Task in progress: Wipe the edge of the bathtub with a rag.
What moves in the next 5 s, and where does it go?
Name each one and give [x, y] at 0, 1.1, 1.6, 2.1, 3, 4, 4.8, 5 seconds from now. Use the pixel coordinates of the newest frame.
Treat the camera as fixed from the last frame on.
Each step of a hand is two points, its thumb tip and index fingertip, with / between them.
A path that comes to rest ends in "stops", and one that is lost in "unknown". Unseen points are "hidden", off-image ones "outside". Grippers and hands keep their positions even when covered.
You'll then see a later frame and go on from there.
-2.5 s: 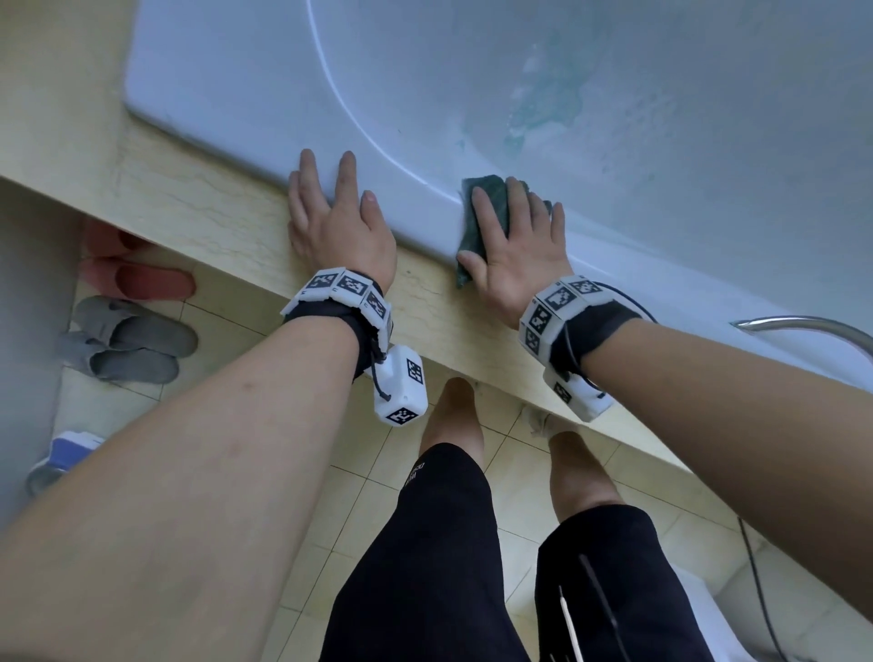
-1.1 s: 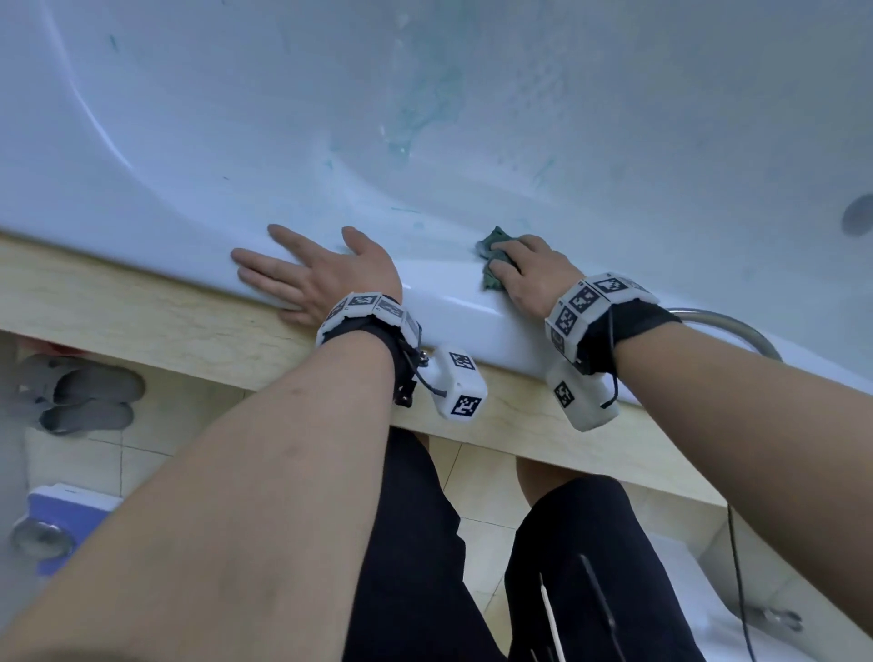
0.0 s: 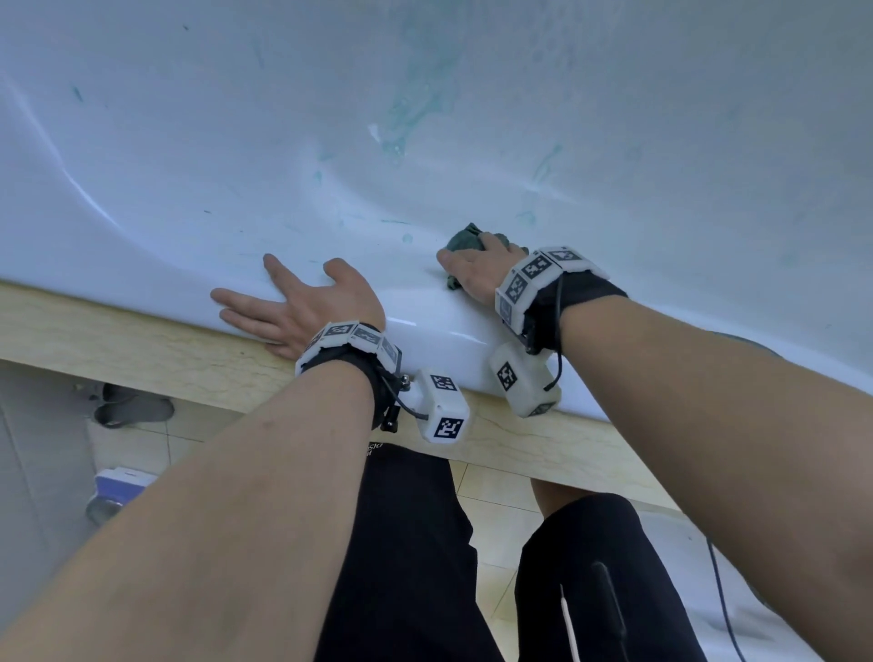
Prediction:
dark green rag: [471, 248] hidden [455, 242] [432, 242] [372, 254] [314, 270] [278, 278] [192, 249]
left hand: [328, 268]/[270, 257] [331, 269]/[282, 256] [333, 269]/[285, 256] [335, 265]/[286, 255] [161, 249]/[85, 236] [128, 220]/[39, 198] [109, 225]/[50, 189] [41, 212]/outside

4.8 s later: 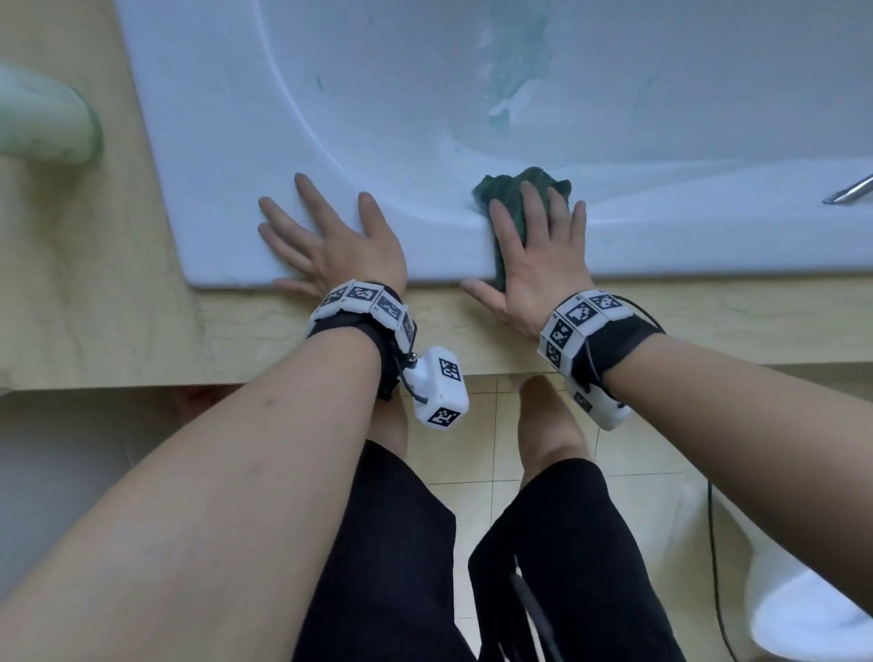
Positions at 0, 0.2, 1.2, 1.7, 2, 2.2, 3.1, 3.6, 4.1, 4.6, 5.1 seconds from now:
dark green rag: [521, 212] [436, 205] [392, 187] [325, 137] [314, 146] [304, 139] [615, 230] [710, 209] [465, 206] [340, 175] [304, 203]
left hand: [360, 200]/[297, 182] [300, 201]/[247, 183] [240, 200]/[224, 183] [178, 228]/[166, 210] [181, 227]/[165, 210] [182, 223]/[162, 204] [460, 211]/[427, 178] [526, 216]/[494, 182] [330, 216]/[298, 181] [190, 250]/[163, 225] [205, 221]/[169, 196]
right hand: [463, 283]/[498, 213] [391, 277]/[416, 192] [338, 263]/[370, 174] [261, 227]/[305, 139] [277, 267]/[298, 181] [272, 234]/[268, 154] [575, 293]/[569, 258] [645, 253]/[648, 227] [431, 255]/[429, 241] [324, 234]/[333, 191] [290, 270]/[282, 226]

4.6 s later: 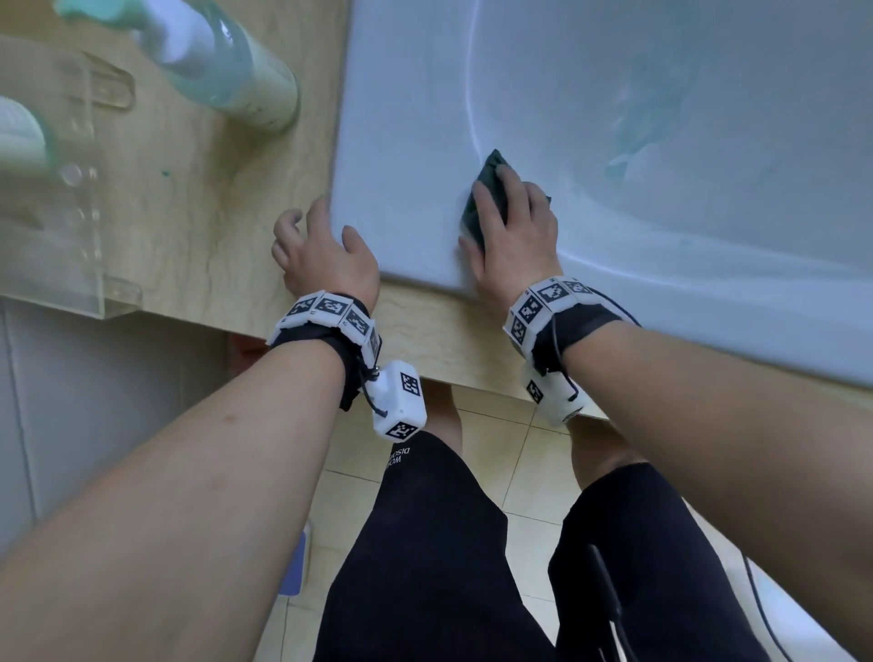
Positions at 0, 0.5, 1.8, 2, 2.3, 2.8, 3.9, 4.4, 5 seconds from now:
dark green rag: [492, 195] [452, 212] [500, 145] [499, 108] [485, 127] [454, 94] [443, 10] outside outside
left hand: [343, 229]/[323, 201] [365, 208]/[338, 178] [397, 122]/[362, 82] [392, 116]/[359, 79] [390, 112]/[359, 79] [386, 134]/[354, 98] [404, 95]/[354, 55] [399, 67]/[354, 24] [393, 50]/[345, 14]
right hand: [464, 244]/[477, 207] [423, 268]/[422, 227] [486, 165]/[485, 136] [487, 117]/[493, 94] [471, 156]/[473, 122] [449, 148]/[436, 127] [427, 71]/[415, 38] [429, 63]/[418, 31] [415, 47]/[407, 11]

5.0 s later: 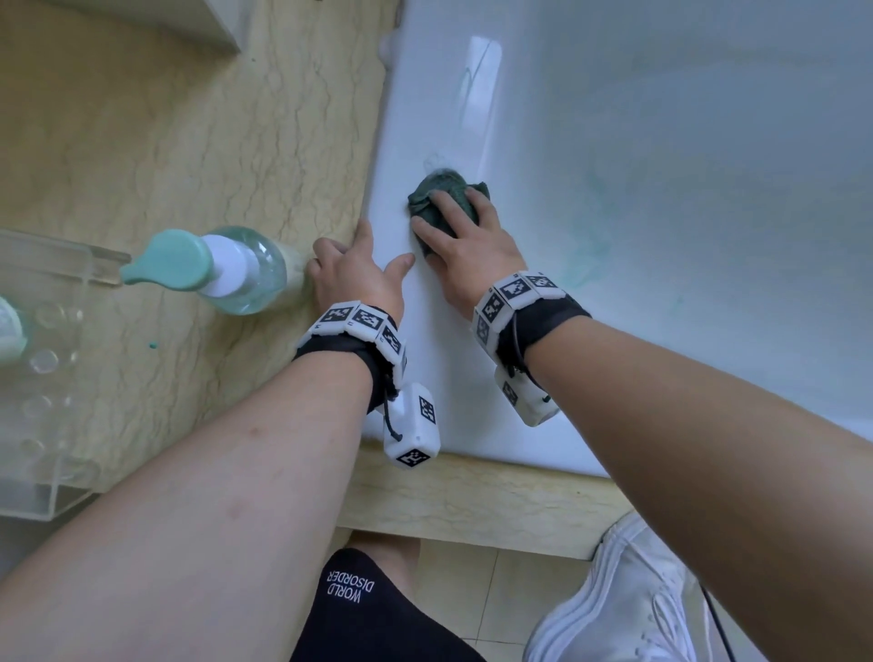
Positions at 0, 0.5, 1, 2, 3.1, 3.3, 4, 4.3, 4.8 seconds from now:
dark green rag: [445, 205] [462, 173] [466, 123] [498, 45] [490, 10] outside outside outside outside
left hand: [405, 248]/[359, 214] [412, 214]/[365, 190] [417, 189]/[367, 173] [466, 131]/[396, 106] [477, 97]/[408, 82] stops
right hand: [427, 249]/[416, 217] [448, 218]/[431, 194] [453, 163]/[435, 140] [485, 84]/[467, 65] [486, 52]/[461, 51] [458, 13]/[432, 4] [460, 29]/[436, 24] outside outside

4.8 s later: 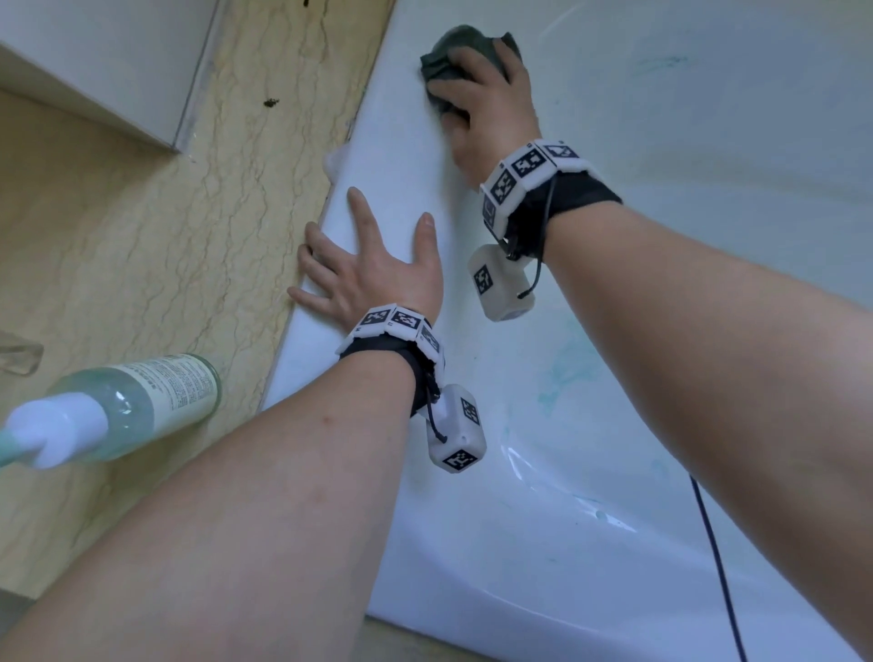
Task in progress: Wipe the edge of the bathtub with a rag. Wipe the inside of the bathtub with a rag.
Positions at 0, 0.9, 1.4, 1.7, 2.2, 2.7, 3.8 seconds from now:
dark green rag: [467, 64] [478, 290] [468, 309] [467, 344] [452, 378] [451, 394] [492, 314]
left hand: [422, 220]/[350, 196] [425, 257]/[371, 211] [423, 278]/[379, 228] [422, 277]/[379, 228] [419, 275]/[379, 224] [418, 272]/[378, 225] [463, 190]/[380, 147]
right hand: [448, 107]/[429, 91] [477, 301]/[475, 251] [469, 328]/[460, 280] [468, 358]/[461, 315] [450, 387]/[444, 348] [451, 396]/[446, 358] [491, 303]/[506, 281]

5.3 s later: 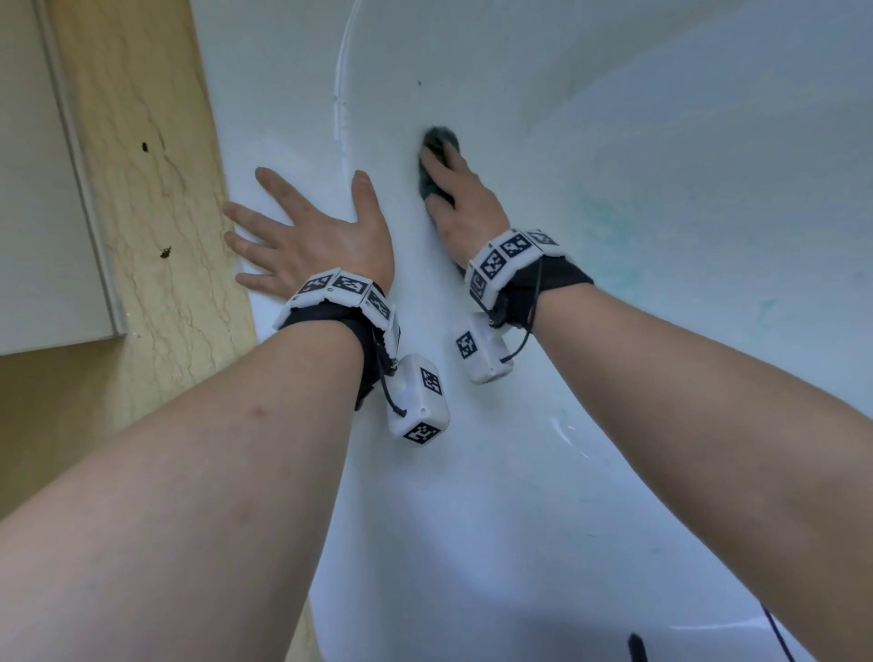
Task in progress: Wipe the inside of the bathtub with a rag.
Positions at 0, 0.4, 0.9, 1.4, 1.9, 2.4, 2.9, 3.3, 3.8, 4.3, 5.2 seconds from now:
dark green rag: [439, 166] [407, 138] [363, 115] [447, 143] [439, 127] [390, 83] [404, 82] [439, 126] [434, 142] [400, 74] [390, 27]
left hand: [354, 179]/[258, 177] [352, 178]/[260, 176] [337, 176]/[258, 174] [341, 178]/[258, 175] [341, 175]/[258, 170] [336, 169]/[259, 163] [330, 150]/[262, 140] [355, 125]/[258, 116] [367, 120]/[261, 101] [358, 117]/[261, 96] [359, 106]/[261, 82]
right hand: [437, 195]/[428, 149] [404, 178]/[383, 132] [367, 171]/[334, 141] [436, 162]/[437, 116] [434, 149]/[426, 95] [388, 137]/[358, 83] [395, 128]/[379, 70] [433, 149]/[426, 94] [433, 166]/[421, 106] [408, 143]/[366, 75] [398, 102]/[355, 26]

